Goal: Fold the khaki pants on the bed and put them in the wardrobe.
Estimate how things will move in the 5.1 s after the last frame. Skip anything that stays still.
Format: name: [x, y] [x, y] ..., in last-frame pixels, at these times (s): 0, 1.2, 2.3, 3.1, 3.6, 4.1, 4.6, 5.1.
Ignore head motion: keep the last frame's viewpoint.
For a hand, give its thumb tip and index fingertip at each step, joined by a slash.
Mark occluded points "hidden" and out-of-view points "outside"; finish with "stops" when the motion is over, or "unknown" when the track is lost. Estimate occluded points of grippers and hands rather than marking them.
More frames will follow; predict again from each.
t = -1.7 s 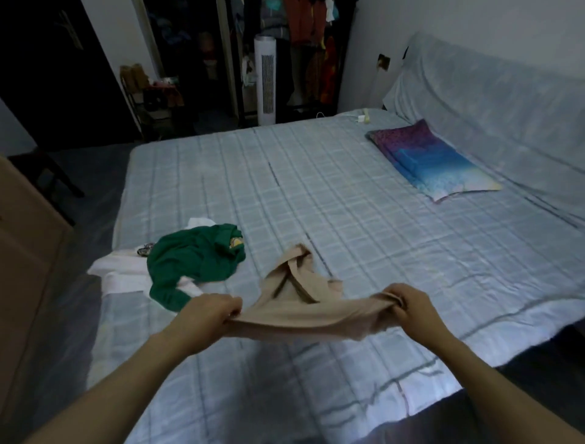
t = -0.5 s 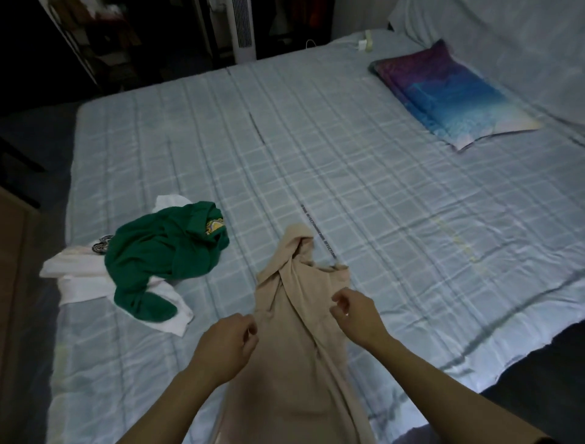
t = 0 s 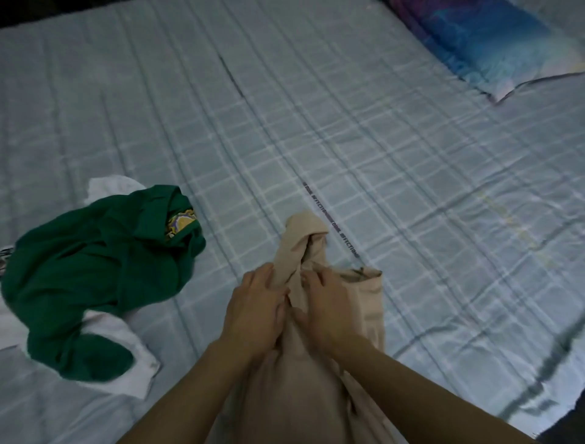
khaki long-sleeved top: [297, 366] [307, 343] [332, 347] [440, 423] hidden hidden hidden hidden
left hand: [284, 297]/[289, 286] [219, 293]/[215, 279] [333, 283]/[332, 260] [316, 256]/[329, 266] unknown
right hand: [290, 304]/[302, 280] [410, 289]/[408, 281] [346, 295]/[359, 272] [522, 294]/[515, 290] unknown

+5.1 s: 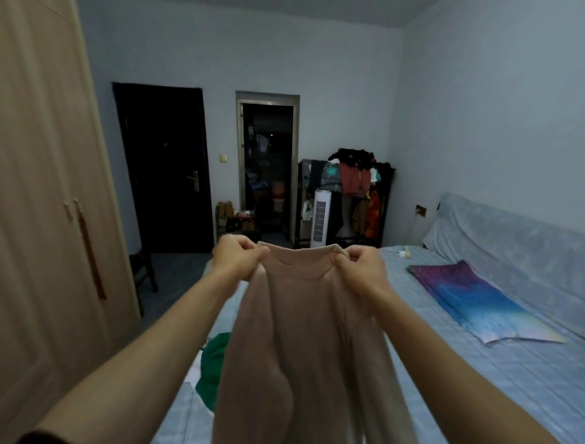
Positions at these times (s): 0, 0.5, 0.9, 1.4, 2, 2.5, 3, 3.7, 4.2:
khaki long-sleeved top: [306, 352] [301, 355] [324, 372] [329, 374] [321, 359] [341, 361] [337, 366] [362, 359] [357, 322]
left hand: [267, 250]/[261, 257] [310, 263]/[311, 264] [304, 289]/[319, 281] [336, 282]/[332, 278] [338, 243]/[333, 244] [320, 254]/[317, 251] [349, 255]/[347, 252] [323, 272]/[325, 271] [327, 262]/[328, 264]
right hand: [336, 254]/[337, 268] [310, 259]/[308, 263] [323, 285]/[320, 287] [342, 283]/[336, 268] [353, 325]/[368, 314] [384, 298]/[386, 301] [361, 347]/[375, 358] [416, 311]/[418, 317] [405, 318]/[416, 320]

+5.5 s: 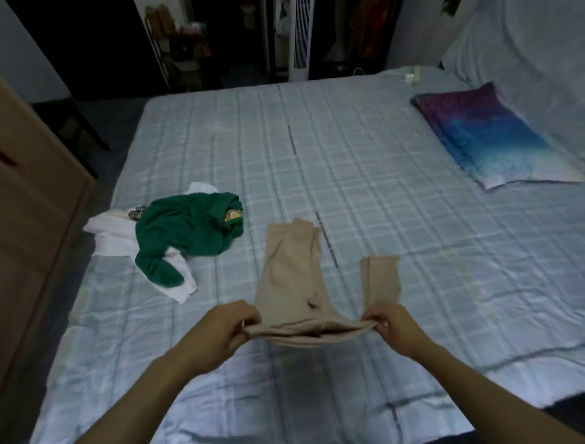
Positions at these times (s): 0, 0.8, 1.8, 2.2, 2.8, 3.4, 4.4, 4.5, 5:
khaki long-sleeved top: [297, 293] [292, 357] [291, 290] [295, 288] [293, 306] [298, 340] [305, 316] [309, 314] [316, 310]
left hand: [251, 333]/[259, 330] [263, 407]/[269, 386] [288, 267]/[290, 246] [298, 263]/[295, 244] [295, 264]/[291, 247] [298, 307]/[294, 288] [355, 316]/[350, 300] [370, 313]/[367, 297] [387, 313]/[385, 296]
right hand: [373, 325]/[364, 322] [348, 370]/[346, 360] [306, 251]/[306, 248] [322, 246]/[325, 236] [302, 263]/[308, 247] [322, 340]/[326, 341] [391, 326]/[393, 315] [399, 323]/[413, 312] [404, 306]/[410, 311]

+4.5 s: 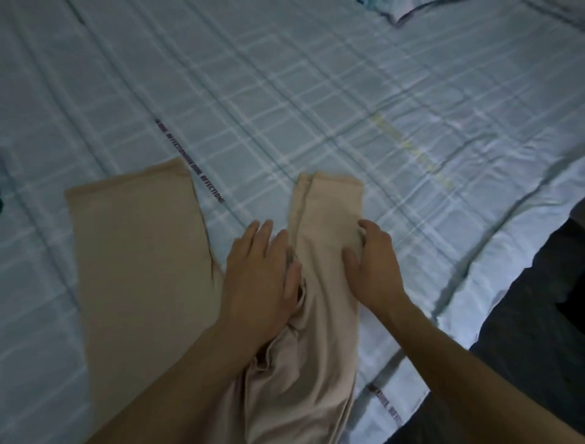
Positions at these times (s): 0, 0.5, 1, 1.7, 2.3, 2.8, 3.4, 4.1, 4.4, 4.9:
khaki long-sleeved top: [178, 316] [189, 303] [204, 308] [209, 333] [143, 304] [144, 323] [163, 358] [140, 443] outside [102, 415]
left hand: [294, 259]/[283, 232] [324, 246]/[312, 217] [391, 242]/[375, 210] [241, 175]/[255, 189] [122, 208]/[107, 199] [162, 270]/[154, 234] [184, 434]/[185, 381] outside outside outside
right hand: [346, 250]/[360, 225] [344, 220]/[354, 225] [398, 212]/[400, 217] [248, 236]/[244, 187] [159, 287]/[164, 244] [170, 356]/[167, 305] outside/[204, 392] outside outside outside/[187, 442]

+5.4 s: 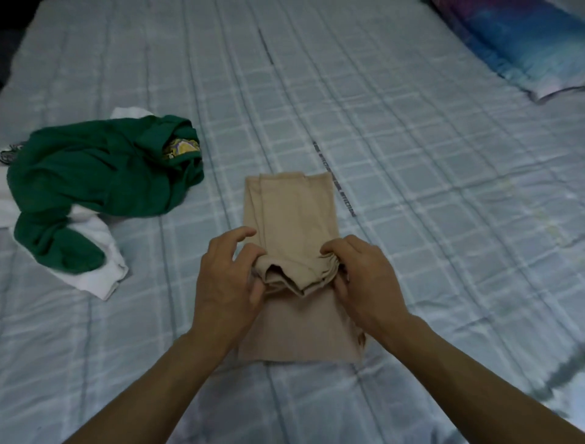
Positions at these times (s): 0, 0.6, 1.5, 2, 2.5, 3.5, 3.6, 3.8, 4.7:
khaki long-sleeved top: [297, 275] [291, 243] [291, 237] [292, 240] [292, 275] [288, 235] [288, 237] [285, 235] [291, 236]
left hand: [259, 281]/[261, 262] [254, 180]/[245, 174] [287, 214]/[284, 187] [283, 317]/[286, 269] [265, 343]/[278, 331] [278, 232]/[276, 216] [281, 239]/[274, 213] [282, 234]/[275, 208] [272, 247]/[281, 230]
right hand: [337, 271]/[324, 255] [314, 177]/[313, 161] [288, 268]/[290, 236] [311, 299]/[308, 261] [343, 350]/[319, 316] [291, 226]/[295, 207] [287, 236]/[294, 209] [285, 232]/[290, 203] [312, 269]/[294, 219]

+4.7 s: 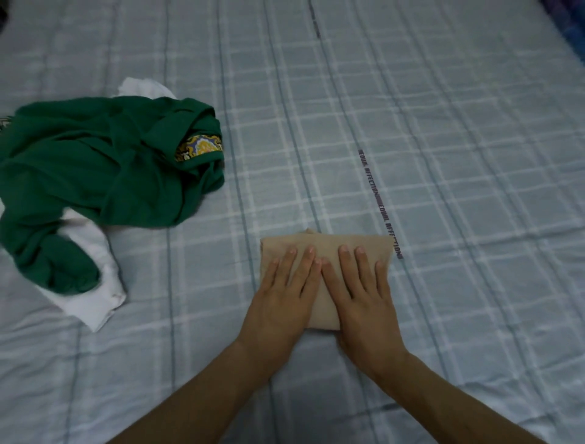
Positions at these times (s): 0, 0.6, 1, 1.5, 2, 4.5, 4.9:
khaki long-sleeved top: [323, 279] outside hidden hidden hidden hidden hidden
right hand: [342, 320]/[329, 260] outside/[434, 373] unknown

